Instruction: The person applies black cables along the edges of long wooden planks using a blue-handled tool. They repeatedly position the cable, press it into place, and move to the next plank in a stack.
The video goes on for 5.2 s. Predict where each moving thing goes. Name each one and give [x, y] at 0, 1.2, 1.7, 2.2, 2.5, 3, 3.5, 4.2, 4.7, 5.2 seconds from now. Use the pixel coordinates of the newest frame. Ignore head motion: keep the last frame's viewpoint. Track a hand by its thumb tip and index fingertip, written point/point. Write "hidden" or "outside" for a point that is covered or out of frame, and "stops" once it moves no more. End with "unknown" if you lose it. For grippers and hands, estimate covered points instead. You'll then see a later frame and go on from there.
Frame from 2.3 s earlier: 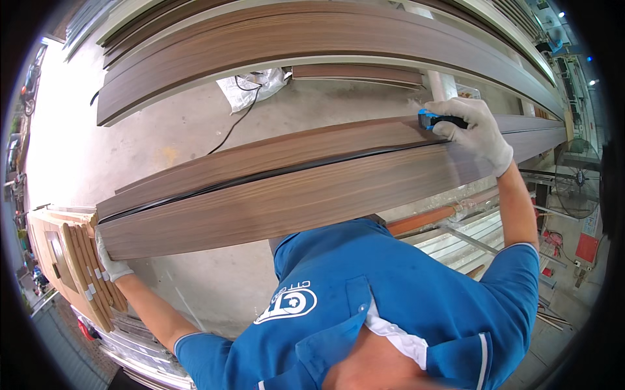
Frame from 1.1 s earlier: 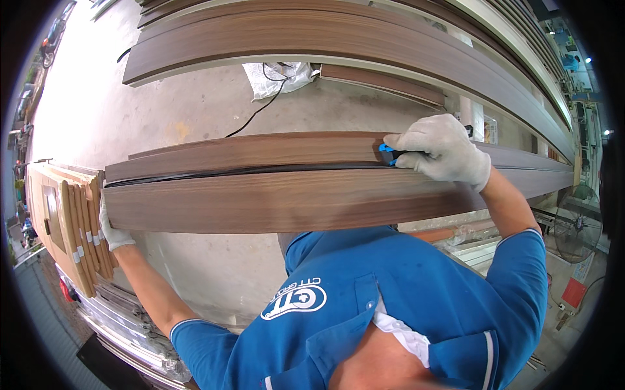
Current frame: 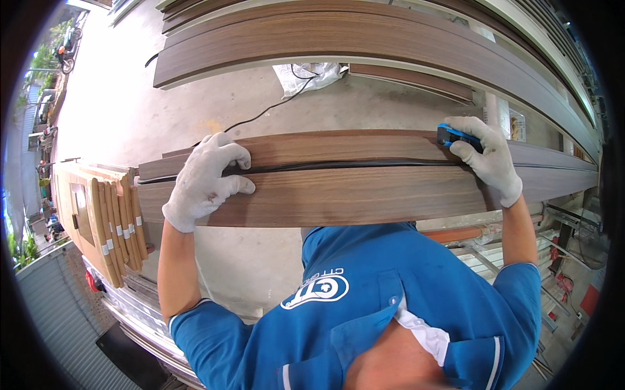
blue and black hand tool: [457, 137] [451, 153] [423, 152] [349, 155] [451, 153] [359, 151] [333, 148] [339, 142] stops
long black rubber strip: [332, 165] [360, 164] [339, 163] [312, 163] [346, 165] [311, 162] [275, 161] [216, 171] [215, 167] [218, 174]
left hand: [250, 184]/[241, 165] [254, 165]/[248, 165] [263, 163]/[253, 163] [265, 161]/[256, 160] [263, 163]/[256, 163] [265, 162]/[260, 158] [227, 164]/[221, 162] [139, 188]/[138, 182] [133, 175]/[142, 180] [142, 191]/[143, 184]
right hand: [452, 148]/[448, 123] [452, 163]/[448, 142] [425, 160]/[417, 144] [362, 161]/[343, 144] [449, 163]/[440, 144] [368, 161]/[353, 142] [336, 160]/[320, 142] [338, 159]/[327, 136] [336, 156]/[324, 131] [335, 156]/[324, 130]

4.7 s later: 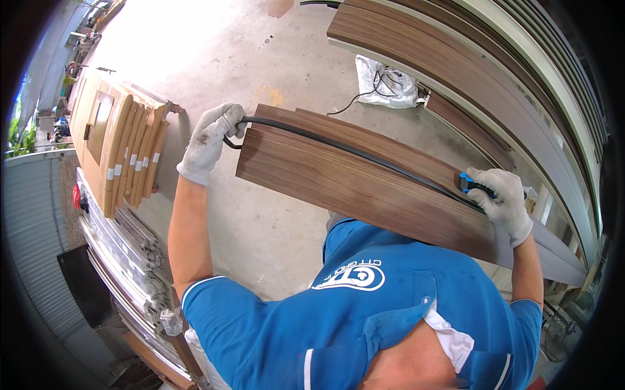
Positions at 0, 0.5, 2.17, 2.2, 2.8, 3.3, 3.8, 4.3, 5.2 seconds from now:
blue and black hand tool: [476, 185] [476, 185] [443, 182] [442, 181] [377, 150] [319, 128] [285, 120] [267, 118] [369, 149]
long black rubber strip: [356, 153] [356, 161] [371, 168] [370, 167] [332, 145] [295, 134] [300, 141] [313, 145] [392, 171]
left hand: [240, 111]/[244, 122] [243, 135]/[241, 127] [233, 114]/[243, 122] [233, 115]/[243, 124] [237, 116]/[247, 125] [238, 116]/[251, 126] [248, 118]/[256, 122] [246, 121]/[254, 126] [235, 118]/[243, 123]
right hand: [469, 196]/[471, 174] [468, 195]/[472, 173] [444, 193]/[441, 176] [441, 193]/[437, 175] [375, 161]/[371, 143] [315, 137]/[313, 123] [284, 129]/[286, 115] [269, 123]/[275, 113] [378, 160]/[380, 145]

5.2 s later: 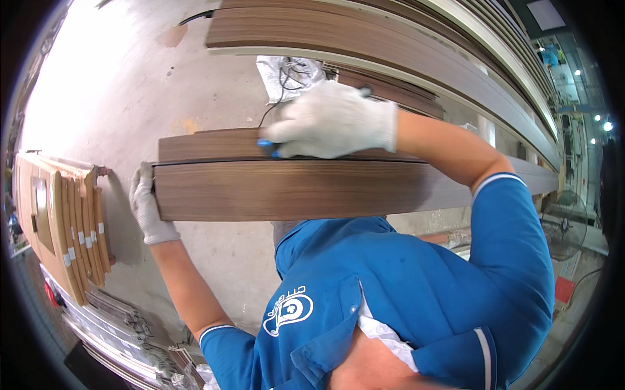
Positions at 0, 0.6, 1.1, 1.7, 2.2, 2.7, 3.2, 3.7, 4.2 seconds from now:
blue and black hand tool: [273, 146] [442, 155] [340, 147] [187, 107] [430, 110] [496, 150] [507, 183] [510, 236] [519, 265]
long black rubber strip: [312, 159] [343, 165] [276, 154] [420, 163] stops
left hand: [143, 163]/[152, 165] [132, 170]/[139, 166] [144, 164]/[151, 166] [133, 171]/[140, 159] [298, 183]/[267, 144] [427, 220]/[421, 165] [463, 209]/[460, 194] [464, 218]/[480, 193] [514, 192]/[526, 176]
right hand: [286, 153]/[283, 137] [444, 163]/[439, 149] [346, 157]/[334, 140] [155, 155]/[155, 143] [423, 119]/[427, 102] [493, 160]/[493, 131] [511, 195]/[506, 161] [521, 235]/[517, 223] [526, 263]/[523, 256]

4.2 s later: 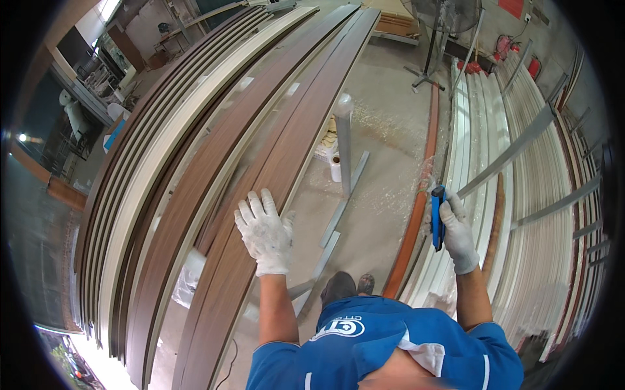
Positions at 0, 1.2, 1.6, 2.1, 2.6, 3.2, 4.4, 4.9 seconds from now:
blue and black hand tool: [437, 217] [341, 18] [338, 23] [286, 94] [293, 98] [331, 44] [349, 34] [331, 41]
left hand: [290, 214]/[261, 191] [347, 79]/[334, 83] [344, 69]/[337, 98] [338, 69]/[339, 96] [337, 72]/[338, 95] [331, 83]/[325, 106] [354, 35]/[348, 48] [354, 35]/[352, 57]
right hand: [441, 198]/[430, 193] [344, 19]/[337, 19] [341, 25]/[334, 25] [292, 89]/[281, 98] [296, 93]/[289, 100] [334, 41]/[327, 44] [353, 32]/[348, 36] [334, 40]/[328, 44]

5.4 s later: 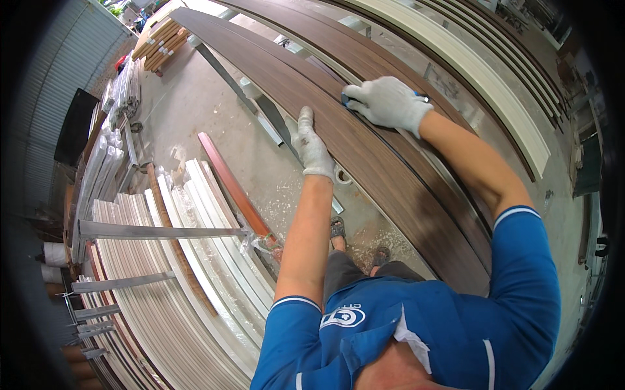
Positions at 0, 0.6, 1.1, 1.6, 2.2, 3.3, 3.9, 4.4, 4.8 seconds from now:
blue and black hand tool: [350, 100] [334, 90] [336, 90] [362, 112] [331, 87] [341, 91] [386, 134] [434, 185] [466, 226]
left hand: [304, 107]/[296, 105] [306, 108]/[291, 109] [307, 108]/[294, 109] [306, 109]/[293, 109] [305, 109]/[297, 105] [325, 124]/[319, 119] [319, 123]/[310, 117] [315, 121]/[315, 114] [320, 120]/[318, 114]
right hand: [352, 104]/[354, 98] [337, 92]/[340, 88] [340, 95]/[344, 91] [363, 116]/[364, 107] [333, 91]/[337, 87] [346, 94]/[347, 89] [390, 141]/[391, 131] [444, 191]/[442, 182] [473, 234]/[475, 222]

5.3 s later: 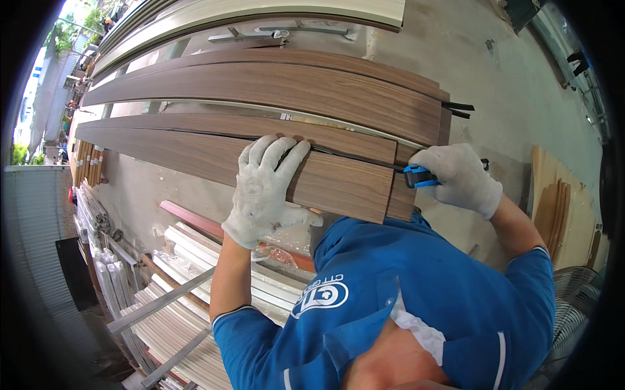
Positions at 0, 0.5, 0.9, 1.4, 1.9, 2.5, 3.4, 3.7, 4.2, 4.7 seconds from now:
blue and black hand tool: [423, 175] [442, 127] [450, 138] [452, 49] [457, 31] [168, 107] [205, 127] [244, 129] [242, 129] [272, 137]
long black rubber strip: [327, 150] [340, 136] [351, 135] [318, 58] [303, 56] [223, 126] [250, 132] [276, 135] [309, 146] [329, 152]
left hand: [312, 219]/[302, 145] [307, 212]/[292, 136] [321, 167]/[312, 131] [288, 67]/[292, 61] [298, 61]/[305, 58] [333, 127]/[331, 115] [339, 138]/[336, 139] [340, 139]/[336, 138] [403, 170]/[403, 164] [412, 176]/[410, 175]
right hand: [420, 184]/[421, 170] [441, 130]/[447, 126] [446, 142]/[449, 139] [443, 58]/[445, 49] [445, 40]/[441, 27] [169, 111]/[170, 103] [207, 130]/[209, 122] [249, 135]/[249, 123] [245, 136]/[248, 127] [276, 145]/[279, 130]

